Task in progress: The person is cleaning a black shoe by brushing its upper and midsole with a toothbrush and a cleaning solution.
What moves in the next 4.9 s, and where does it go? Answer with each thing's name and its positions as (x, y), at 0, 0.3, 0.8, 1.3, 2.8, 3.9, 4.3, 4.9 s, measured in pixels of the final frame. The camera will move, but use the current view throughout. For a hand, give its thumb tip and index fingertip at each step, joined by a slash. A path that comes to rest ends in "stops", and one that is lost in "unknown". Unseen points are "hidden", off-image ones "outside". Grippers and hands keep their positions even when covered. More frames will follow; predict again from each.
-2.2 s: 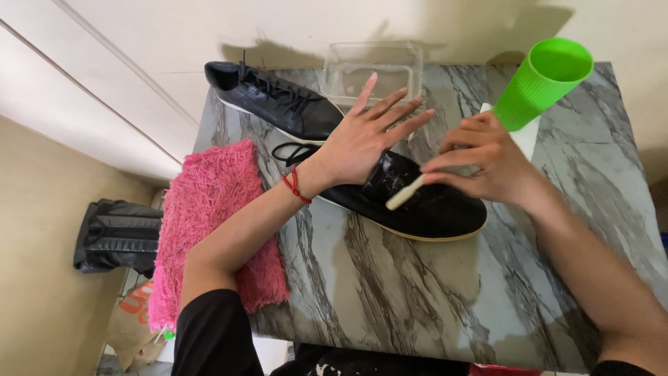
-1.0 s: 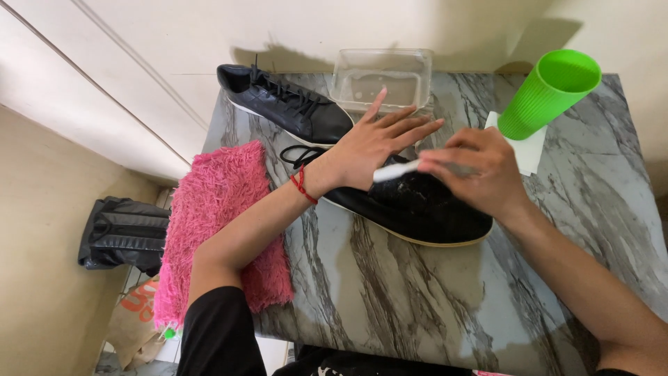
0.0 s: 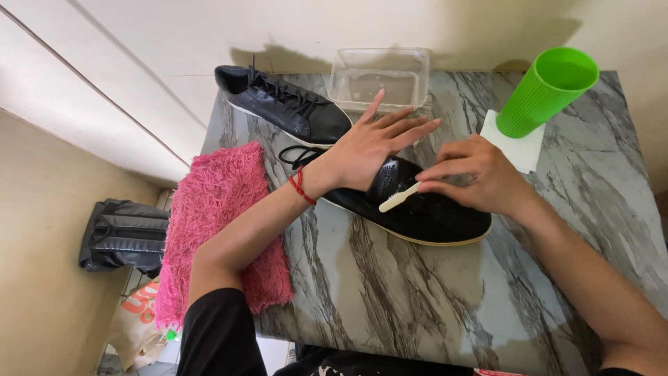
white toothbrush: (415, 188) (418, 186) (417, 168) (421, 163) (423, 152) (415, 169) (414, 166) (425, 154)
left hand: (411, 152)/(444, 125) (404, 148)/(445, 124) (417, 162)/(441, 122) (419, 161)/(440, 123) (397, 149)/(441, 122) stops
right hand: (420, 185)/(418, 176) (422, 182)/(419, 175) (424, 172)/(421, 163) (424, 169)/(424, 161) (424, 161)/(422, 153) (420, 170)/(418, 162) (417, 174)/(417, 164) (424, 164)/(425, 155)

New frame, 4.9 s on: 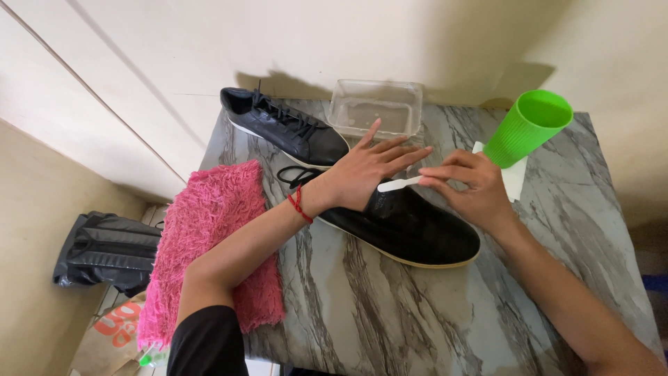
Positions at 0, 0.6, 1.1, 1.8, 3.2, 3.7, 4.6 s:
white toothbrush: (419, 180) (421, 189) (430, 199) (421, 190) (436, 206) (445, 215) (421, 193)
left hand: (394, 176)/(434, 151) (395, 176)/(438, 152) (395, 174)/(437, 152) (394, 175)/(438, 153) (396, 174)/(437, 151) (380, 185)/(430, 150) (395, 179)/(435, 152)
right hand: (418, 188)/(419, 180) (424, 188)/(425, 181) (434, 203)/(432, 197) (429, 189)/(424, 185) (446, 206)/(434, 198) (453, 218)/(440, 208) (429, 195)/(420, 186)

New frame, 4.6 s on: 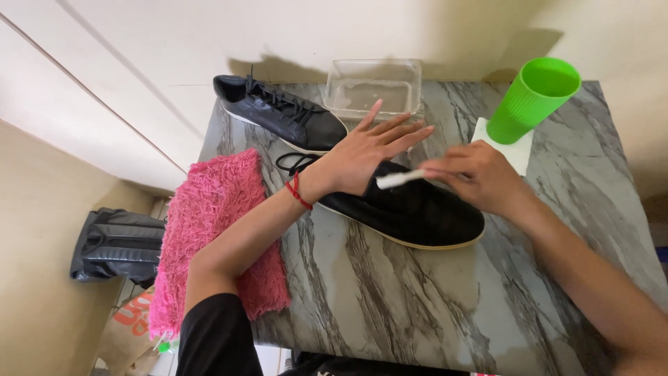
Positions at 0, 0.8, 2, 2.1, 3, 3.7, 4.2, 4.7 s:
white toothbrush: (420, 173) (430, 179) (422, 182) (424, 165) (429, 176) (425, 169) (416, 177) (418, 192)
left hand: (393, 161)/(432, 130) (376, 167)/(392, 134) (390, 162)/(390, 164) stops
right hand: (428, 175)/(419, 167) (445, 183)/(431, 167) (431, 180)/(424, 177) (434, 174)/(429, 170) (441, 183)/(426, 166) (436, 180)/(429, 175) (425, 185)/(423, 178) (426, 200)/(423, 193)

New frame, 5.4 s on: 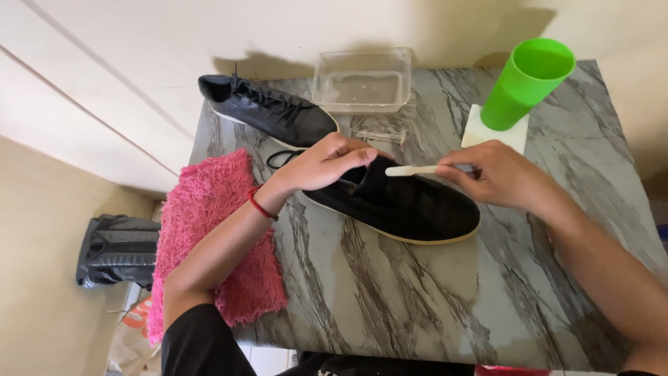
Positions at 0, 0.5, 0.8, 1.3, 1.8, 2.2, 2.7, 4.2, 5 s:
white toothbrush: (431, 169) (439, 181) (451, 201) (426, 207) (414, 205) (410, 204) (419, 256) (413, 248) (427, 212)
black unlaced shoe: (389, 201) (389, 202) (379, 198) (371, 218) (367, 205) (363, 205) (384, 238) (391, 224) (413, 218)
loose black shoelace: (280, 159) (280, 159) (280, 159) (280, 159) (280, 159) (280, 159) (280, 159) (346, 175) (317, 171)
left hand: (375, 156)/(359, 176) (380, 164)/(369, 179) (371, 159)/(359, 174) (401, 160)/(398, 182) (370, 163)/(365, 181) (354, 165)/(351, 177) (405, 202)/(396, 210) (321, 182)/(320, 184) (295, 159)/(292, 155)
right hand: (442, 173)/(440, 178) (449, 188)/(462, 197) (457, 205)/(474, 214) (436, 208)/(443, 203) (418, 203)/(425, 199) (415, 203)/(421, 203) (427, 260)/(433, 255) (422, 254)/(436, 252) (436, 224)/(440, 217)

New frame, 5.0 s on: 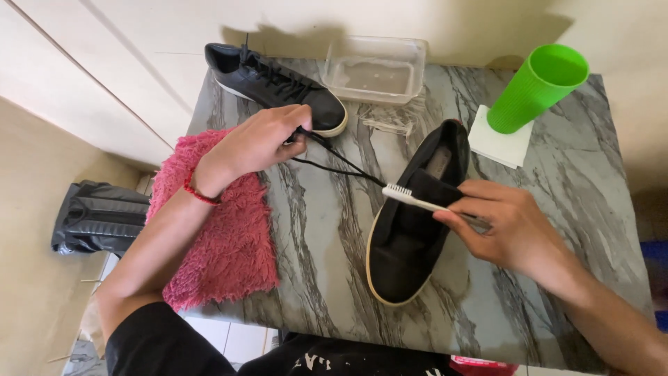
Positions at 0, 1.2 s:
white toothbrush: (431, 207) (446, 192)
loose black shoelace: (326, 155) (281, 162)
left hand: (302, 142)/(300, 136) (446, 181)/(459, 180)
right hand: (438, 220)/(444, 213) (453, 195)/(469, 186)

